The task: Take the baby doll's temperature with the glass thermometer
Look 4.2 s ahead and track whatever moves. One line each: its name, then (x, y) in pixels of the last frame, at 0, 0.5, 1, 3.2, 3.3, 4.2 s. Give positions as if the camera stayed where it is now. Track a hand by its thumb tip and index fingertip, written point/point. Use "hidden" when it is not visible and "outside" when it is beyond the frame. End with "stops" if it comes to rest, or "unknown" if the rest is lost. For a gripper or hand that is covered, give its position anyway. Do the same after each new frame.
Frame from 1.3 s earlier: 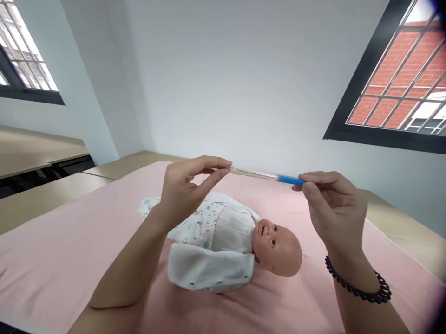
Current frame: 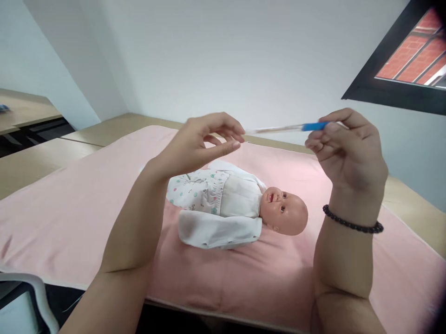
glass thermometer with blue end: (291, 128) (420, 126) hidden (271, 173) (271, 173) hidden
left hand: (238, 143)/(243, 136) (222, 166)/(216, 160) (228, 164)/(226, 156) (206, 220)/(206, 203) (222, 210)/(209, 201) (201, 180)/(205, 184)

